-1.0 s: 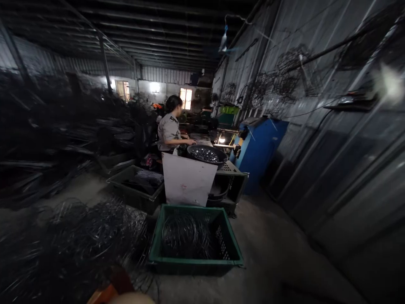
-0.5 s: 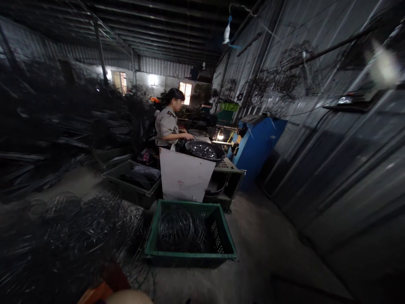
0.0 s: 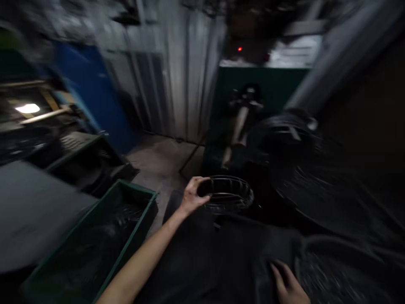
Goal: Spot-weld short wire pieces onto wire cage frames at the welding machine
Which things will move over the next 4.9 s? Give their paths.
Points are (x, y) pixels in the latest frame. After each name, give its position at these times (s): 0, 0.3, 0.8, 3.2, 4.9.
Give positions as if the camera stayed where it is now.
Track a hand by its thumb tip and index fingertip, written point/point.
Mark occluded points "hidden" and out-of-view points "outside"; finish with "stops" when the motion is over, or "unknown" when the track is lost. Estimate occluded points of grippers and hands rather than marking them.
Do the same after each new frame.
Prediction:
round wire cage frame: (225, 194) (232, 192) (227, 191) (224, 216) hidden
left hand: (211, 195)/(211, 180) (220, 191)/(223, 179) (217, 190)/(220, 177) (217, 214)/(216, 199) unknown
right hand: (272, 258)/(271, 258) (261, 225)/(257, 219) (235, 192)/(226, 185) outside outside

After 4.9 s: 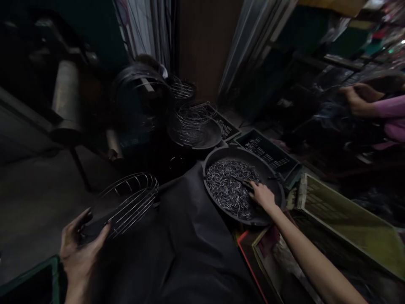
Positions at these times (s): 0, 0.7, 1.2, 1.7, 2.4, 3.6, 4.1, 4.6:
round wire cage frame: hidden (124, 202) (129, 201) (131, 197) (121, 185) (120, 176) (131, 190) (130, 189)
short wire piece: hidden hidden (191, 188) (126, 188) (112, 178) hidden hidden hidden

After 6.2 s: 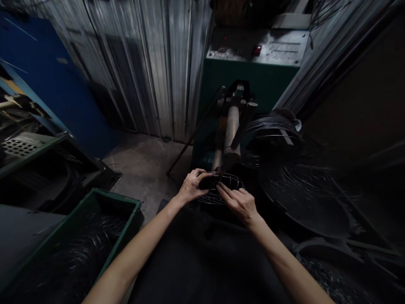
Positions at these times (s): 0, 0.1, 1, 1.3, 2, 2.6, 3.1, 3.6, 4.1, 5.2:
round wire cage frame: (219, 188) (220, 189) (181, 217) (166, 228) (173, 234) (212, 219) (243, 150) (213, 208) (212, 205) (204, 193)
left hand: (208, 188)/(213, 174) (207, 189)/(212, 175) (164, 246)/(172, 229) (138, 246)/(144, 238) (151, 244)/(150, 227) (193, 202)/(195, 190) (212, 157)/(219, 164) (194, 179)/(209, 178) (193, 175)/(209, 176) (188, 171)/(202, 170)

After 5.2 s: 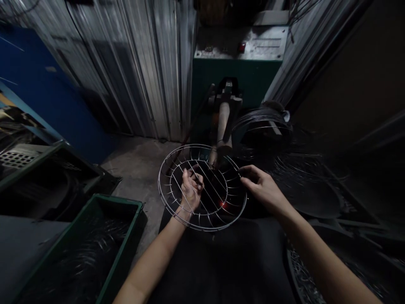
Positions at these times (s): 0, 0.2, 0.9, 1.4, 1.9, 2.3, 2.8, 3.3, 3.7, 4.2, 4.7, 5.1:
round wire cage frame: (202, 187) (203, 184) (198, 181) (198, 177) (197, 177) (197, 175) (196, 173) (196, 169) stops
left hand: (187, 167)/(199, 166) (187, 167)/(199, 170) (181, 163)/(192, 166) (177, 162)/(189, 165) (179, 163)/(190, 164) (180, 161)/(189, 163) (181, 159)/(188, 162) (181, 155)/(188, 159) (181, 158)/(188, 162) stops
right hand: (241, 177)/(237, 173) (242, 176)/(238, 170) (233, 168)/(231, 164) (229, 163)/(228, 159) (231, 162)/(230, 157) (230, 160)/(230, 155) (228, 157)/(227, 151) (227, 152)/(225, 147) (236, 160)/(235, 161) (232, 161)/(234, 161) (230, 161)/(233, 156) (228, 157)/(231, 152)

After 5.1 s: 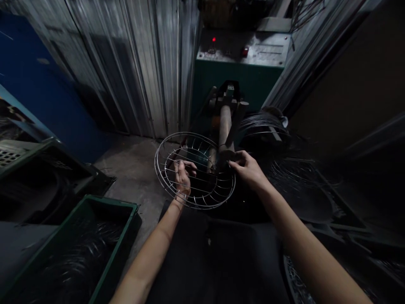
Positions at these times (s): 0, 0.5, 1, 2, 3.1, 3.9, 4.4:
round wire cage frame: (195, 171) (193, 173) (194, 170) (194, 175) (194, 176) (194, 181) (196, 182)
left hand: (182, 161)/(189, 166) (181, 164)/(188, 168) (181, 164)/(187, 167) (182, 170)/(188, 171) (188, 172)/(187, 174) (195, 176)/(202, 175) (196, 176)/(202, 172)
right hand: (228, 162)/(231, 157) (236, 179)/(237, 177) (233, 172)/(233, 174) (231, 173)/(235, 173) (230, 169)/(233, 168) (230, 174)/(231, 173) (227, 169)/(234, 161)

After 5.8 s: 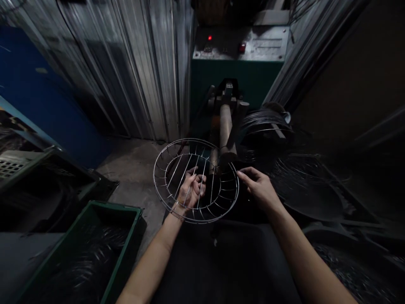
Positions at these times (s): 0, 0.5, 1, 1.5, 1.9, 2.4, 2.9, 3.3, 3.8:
round wire cage frame: (196, 181) (195, 183) (195, 178) (195, 176) (194, 176) (196, 173) (194, 176) (194, 175) (193, 172)
left hand: (197, 175)/(198, 166) (198, 176)/(197, 167) (196, 171)/(196, 165) (194, 164)/(203, 165) (194, 164)/(203, 166) (192, 162)/(201, 164) (199, 165)/(198, 169) stops
right hand: (236, 171)/(237, 175) (238, 176)/(240, 179) (234, 169)/(237, 173) (231, 167)/(237, 167) (231, 170)/(235, 168) (229, 163)/(233, 157) (231, 173)/(236, 175) (230, 169)/(235, 171) (227, 161)/(233, 163)

